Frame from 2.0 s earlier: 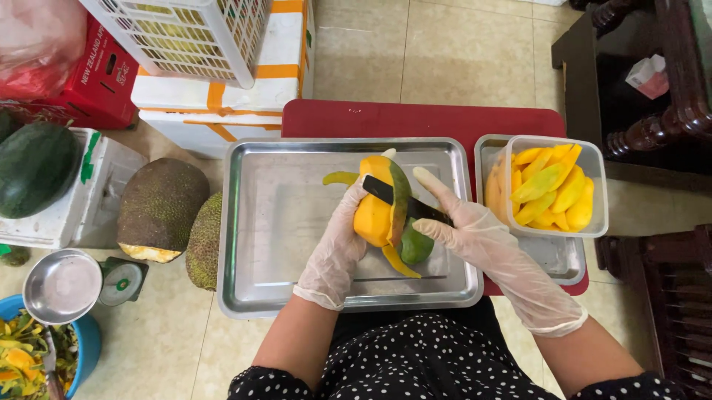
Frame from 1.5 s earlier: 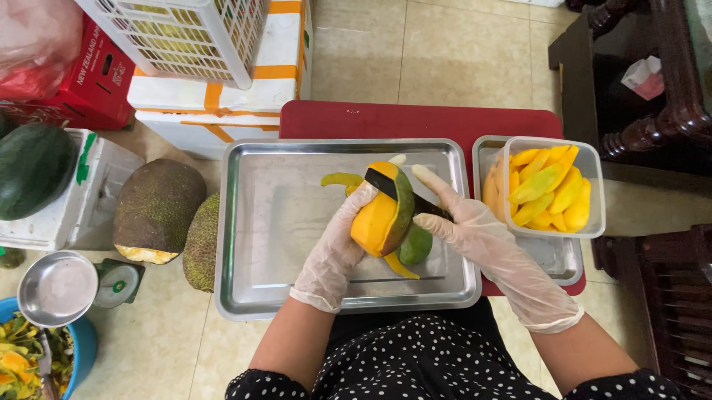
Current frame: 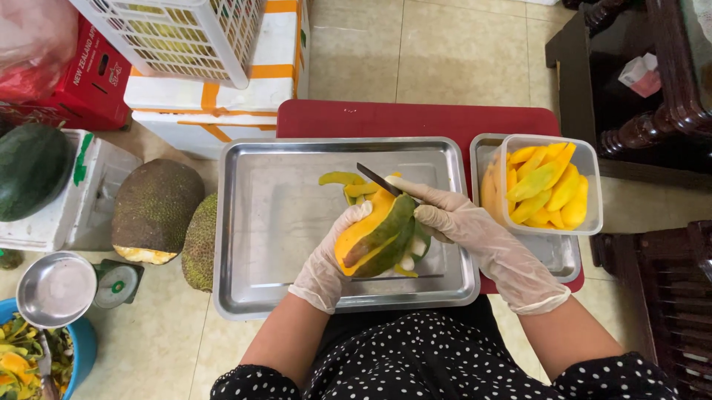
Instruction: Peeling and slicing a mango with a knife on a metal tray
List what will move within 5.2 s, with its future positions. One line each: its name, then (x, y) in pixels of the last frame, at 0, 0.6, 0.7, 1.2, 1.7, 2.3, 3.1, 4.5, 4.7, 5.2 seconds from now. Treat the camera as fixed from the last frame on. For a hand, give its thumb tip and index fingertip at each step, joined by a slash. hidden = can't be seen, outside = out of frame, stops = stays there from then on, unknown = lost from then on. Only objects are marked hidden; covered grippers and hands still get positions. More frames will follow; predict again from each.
large yellow-fleshed mango: (374, 233) (346, 224) (342, 220) (352, 192) (364, 181) (372, 184) (373, 181) (373, 206) (382, 213) (380, 210)
black-bladed knife with wooden handle: (413, 200) (424, 191) (426, 193) (416, 213) (413, 223) (405, 211) (425, 206) (426, 206) (421, 192) (427, 201)
left hand: (378, 202)/(412, 213) (337, 197)/(356, 196) (338, 192)/(346, 186) (336, 165)/(345, 165) (350, 150)/(366, 161) (356, 154)/(364, 154) (365, 154)/(363, 134) (376, 178)/(382, 144) (389, 193)/(403, 150) (380, 195)/(392, 161)
right hand: (398, 208)/(381, 182) (419, 199)/(417, 171) (425, 204)/(421, 178) (397, 222)/(397, 172) (395, 237)/(399, 182) (392, 223)/(395, 165) (417, 217)/(417, 172) (406, 196)/(401, 162) (408, 197)/(403, 162) (411, 204)/(411, 158)

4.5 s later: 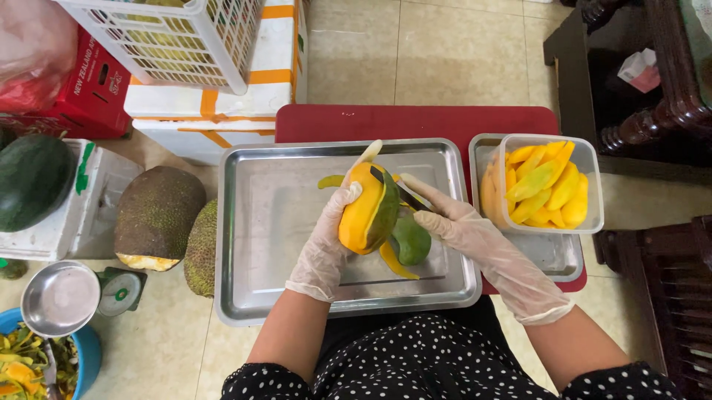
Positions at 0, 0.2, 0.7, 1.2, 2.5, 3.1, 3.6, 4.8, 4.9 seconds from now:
large yellow-fleshed mango: (368, 208) (376, 215) (375, 212) (366, 219) (357, 235) (314, 208) (342, 199) (358, 209) (355, 209)
black-bladed knife with wooden handle: (421, 207) (415, 193) (422, 202) (412, 201) (425, 201) (434, 186) (403, 247) (390, 239) (385, 241)
left hand: (370, 180)/(375, 146) (383, 195)/(396, 151) (374, 197)/(385, 163) (368, 204)/(393, 166) (353, 206)/(359, 181) (304, 184)/(278, 185) (327, 178)/(353, 185) (343, 190)/(391, 183) (344, 190)/(389, 187)
right hand: (400, 197)/(395, 164) (402, 198)/(397, 163) (405, 205)/(404, 159) (413, 211)/(402, 172) (415, 190)/(397, 172) (416, 186)/(424, 144) (388, 262)/(383, 205) (376, 259)/(369, 209) (374, 260)/(366, 214)

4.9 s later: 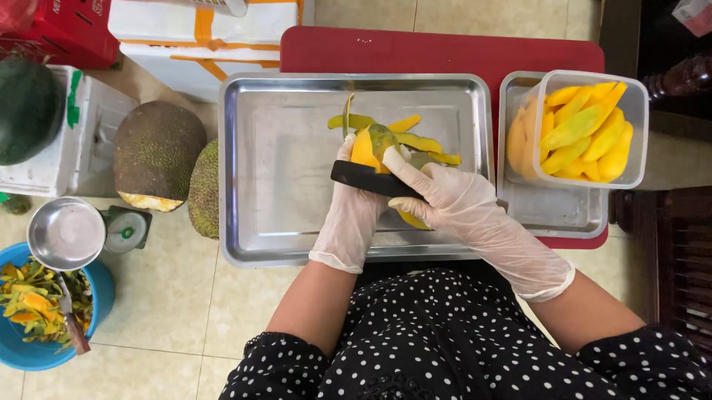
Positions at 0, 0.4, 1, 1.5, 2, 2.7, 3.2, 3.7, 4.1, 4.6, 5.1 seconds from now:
large yellow-fleshed mango: (374, 152) (379, 152) (377, 150) (379, 158) (379, 159) (391, 173) (390, 179) (386, 176) (395, 183) (383, 182) (378, 164)
black-bladed knife with wooden handle: (407, 188) (411, 187) (430, 184) (439, 188) (433, 181) (428, 161) (427, 156) (434, 172) (425, 162) (438, 168) (414, 179)
left hand: (364, 129)/(413, 129) (358, 134)/(385, 133) (359, 123)/(381, 131) (359, 122)/(380, 132) (360, 123)/(379, 123) (385, 136)/(389, 104) (386, 154)/(404, 106) (386, 155)/(402, 110) (392, 161)/(409, 124) (365, 157)/(408, 142) (376, 138)/(353, 102)
right hand: (393, 208)/(389, 156) (399, 209)/(399, 147) (416, 203)/(416, 139) (423, 204)/(421, 141) (416, 192)/(414, 136) (416, 168)/(409, 125) (416, 166)/(413, 125) (410, 177)/(410, 124) (414, 159)/(409, 122) (427, 157)/(416, 134) (412, 174)/(395, 150)

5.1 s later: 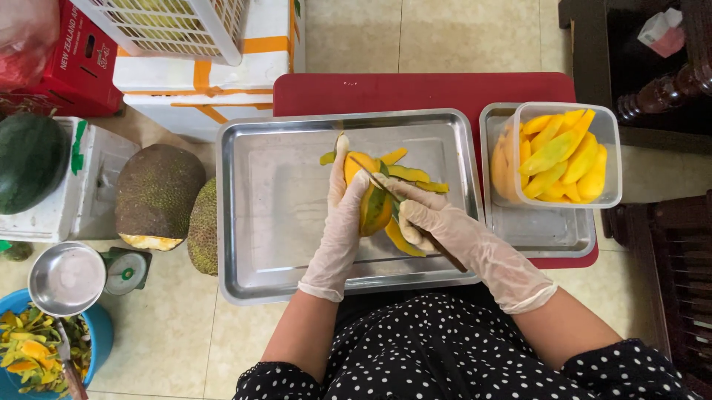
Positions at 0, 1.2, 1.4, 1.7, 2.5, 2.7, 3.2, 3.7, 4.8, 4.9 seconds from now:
large yellow-fleshed mango: (367, 194) (362, 194) (360, 193) (364, 193) (373, 196) (366, 194) (364, 196) (363, 202) (351, 189) (351, 189)
black-bladed knife with wooden handle: (402, 208) (416, 229) (404, 222) (400, 214) (408, 195) (405, 197) (408, 194) (405, 192) (426, 220) (424, 233)
left hand: (364, 171)/(340, 138) (340, 166)/(373, 169) (341, 164)/(369, 168) (344, 158)/(367, 166) (349, 146)/(372, 154) (346, 149)/(369, 153) (341, 150)/(371, 148) (338, 161)/(384, 160) (325, 158)/(358, 157) (324, 155)/(364, 160)
right hand: (398, 204)/(383, 181) (397, 247)/(388, 191) (386, 240)/(377, 181) (382, 232)/(378, 162) (389, 206)/(387, 157) (385, 206)/(382, 159) (388, 202)/(382, 161) (393, 197)/(387, 156) (408, 239)/(406, 177) (408, 252)/(405, 188)

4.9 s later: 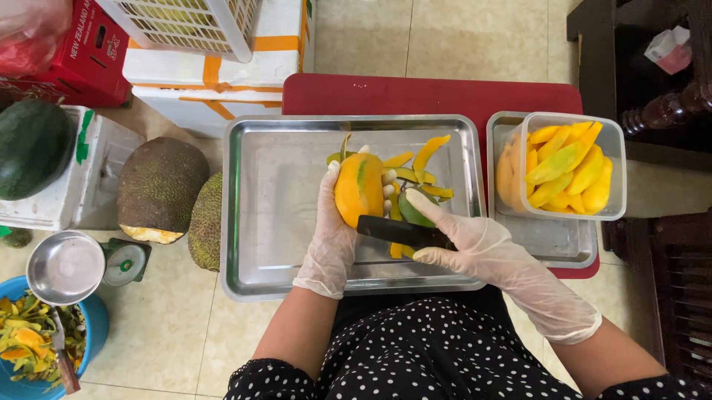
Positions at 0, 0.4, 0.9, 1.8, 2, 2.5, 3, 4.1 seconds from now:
large yellow-fleshed mango: (359, 191) (365, 192) (382, 197) (382, 197) (374, 193) (365, 205) (353, 203) (312, 232)
black-bladed knife with wooden handle: (431, 238) (427, 233) (405, 215) (421, 196) (424, 198) (444, 183) (439, 229) (460, 211)
left hand: (334, 156)/(373, 163) (346, 157)/(381, 169) (367, 155)/(389, 162) (370, 153)/(386, 158) (357, 151)/(380, 148) (337, 176)/(381, 177) (330, 180)/(369, 175) (286, 210)/(323, 209)
right hand: (414, 256)/(413, 192) (411, 251)/(407, 187) (390, 232)/(395, 168) (404, 201)/(411, 152) (405, 202)/(412, 154) (428, 188)/(443, 145) (429, 249)/(421, 188) (440, 212)/(459, 181)

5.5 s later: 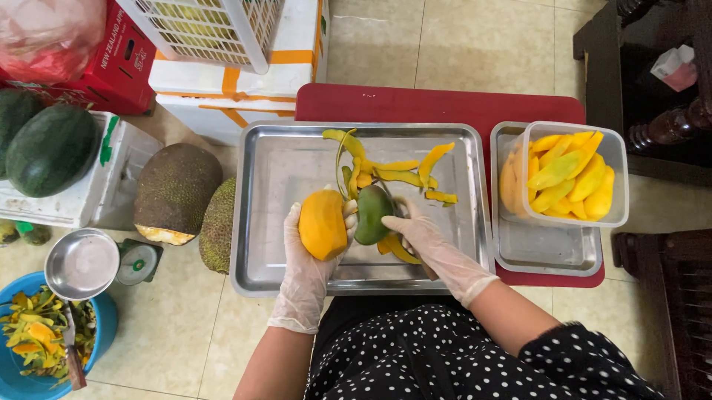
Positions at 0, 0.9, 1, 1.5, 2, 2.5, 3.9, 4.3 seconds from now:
large yellow-fleshed mango: (323, 224) (311, 227) (315, 226) (329, 224) (329, 228) (335, 226) (344, 234) (345, 237)
black-bladed knife with wooden handle: (404, 224) (406, 216) (402, 216) (447, 201) (429, 201) (448, 207) (606, 233) (610, 233)
pile of mango peel strips: (380, 173) (373, 166) (366, 163) (362, 161) stops
left hand: (297, 197)/(340, 194) (283, 204)/(323, 202) (289, 202)/(329, 201) (307, 200)/(344, 200) (311, 201)/(343, 203) (316, 201)/(347, 203) (327, 209)/(353, 206) (328, 214)/(355, 210)
right hand: (378, 219)/(396, 200) (397, 205)/(406, 190) (395, 206)/(395, 194) (436, 208)/(446, 188) (419, 191)/(423, 173) (431, 210)/(433, 186) (585, 216)/(579, 219) (590, 217)/(590, 210)

